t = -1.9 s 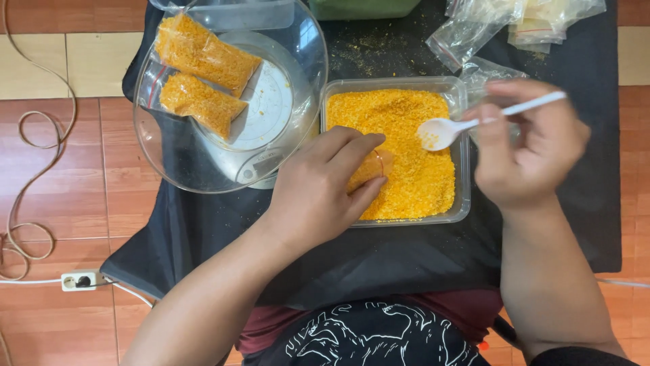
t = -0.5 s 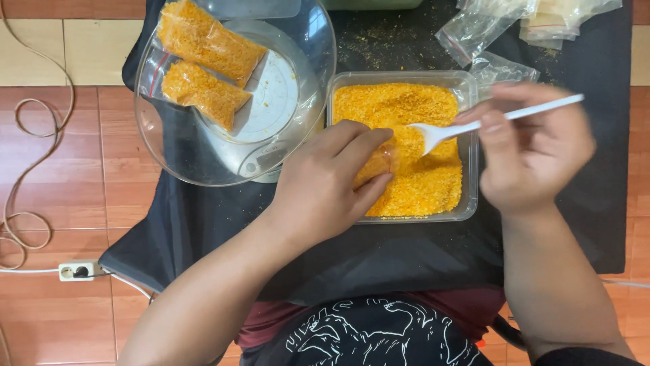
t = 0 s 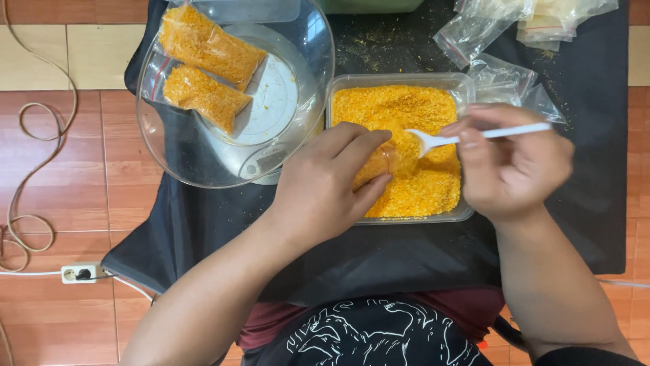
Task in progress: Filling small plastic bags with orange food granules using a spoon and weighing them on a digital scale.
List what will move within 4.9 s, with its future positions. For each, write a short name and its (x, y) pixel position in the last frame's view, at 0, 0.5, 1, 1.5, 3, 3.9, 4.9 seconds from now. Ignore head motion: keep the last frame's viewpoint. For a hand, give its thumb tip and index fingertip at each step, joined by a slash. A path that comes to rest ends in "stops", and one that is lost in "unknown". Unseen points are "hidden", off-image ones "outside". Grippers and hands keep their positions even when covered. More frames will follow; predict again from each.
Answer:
white plastic spoon: (470, 137) (467, 137) (459, 134) (460, 130) (475, 140) (497, 111) (476, 132)
right hand: (466, 128)/(466, 111) (459, 129)/(467, 105) (450, 128)/(458, 110) (452, 125)/(459, 106) (472, 139)/(475, 114) (499, 97)/(525, 79) (474, 125)/(491, 125)

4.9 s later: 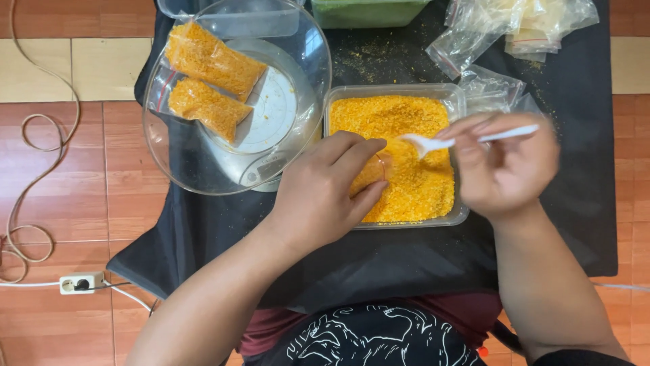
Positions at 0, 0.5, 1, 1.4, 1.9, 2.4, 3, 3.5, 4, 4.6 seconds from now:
white plastic spoon: (464, 139) (451, 144) (446, 143) (467, 124) (463, 117) stops
right hand: (463, 133)/(478, 133) (442, 139)/(458, 140) (437, 138)/(434, 140) (469, 113)/(459, 114) (448, 109)/(448, 125) (448, 109)/(435, 130) (449, 111)/(434, 130) (452, 109)/(432, 133) (451, 111)/(430, 134) (448, 110)/(433, 128)

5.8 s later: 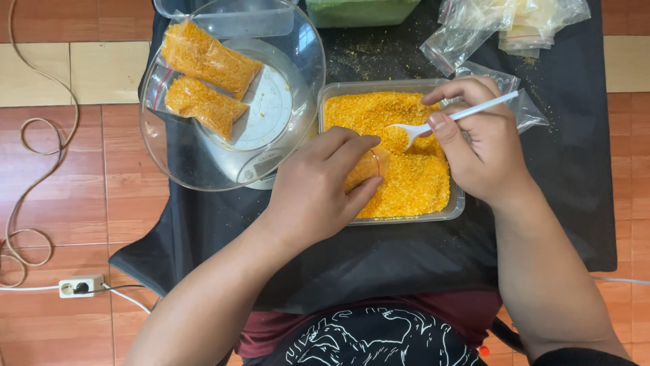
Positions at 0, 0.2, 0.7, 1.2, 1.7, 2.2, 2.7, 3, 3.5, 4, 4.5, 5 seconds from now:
white plastic spoon: (447, 119) (449, 116) (453, 114) (449, 119) (446, 131) (439, 141) (440, 148) (471, 124) (460, 137) (461, 133) (458, 137) (479, 121)
right hand: (433, 111)/(417, 126) (437, 107)/(424, 122) (437, 107)/(424, 125) (436, 109)/(422, 127) (436, 124)/(418, 133) (425, 136)/(403, 143) (425, 145)/(404, 145) (469, 114)/(442, 117) (451, 126)/(429, 138) (452, 123)/(433, 136) (449, 124)/(439, 143) (467, 108)/(452, 125)

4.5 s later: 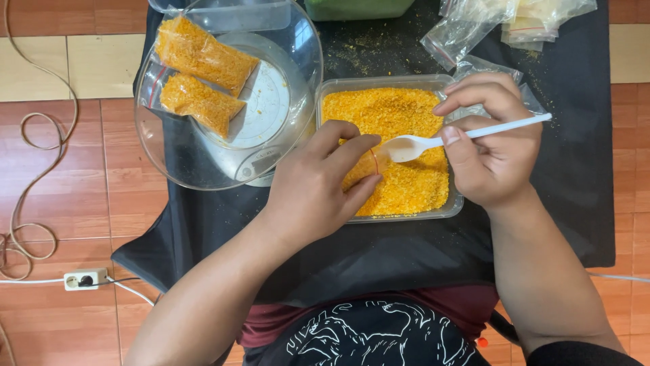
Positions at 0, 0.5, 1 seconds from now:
white plastic spoon: (459, 135) (480, 119) (457, 138)
right hand: (451, 122)/(440, 141) (469, 106)/(453, 122) (440, 126)/(433, 136)

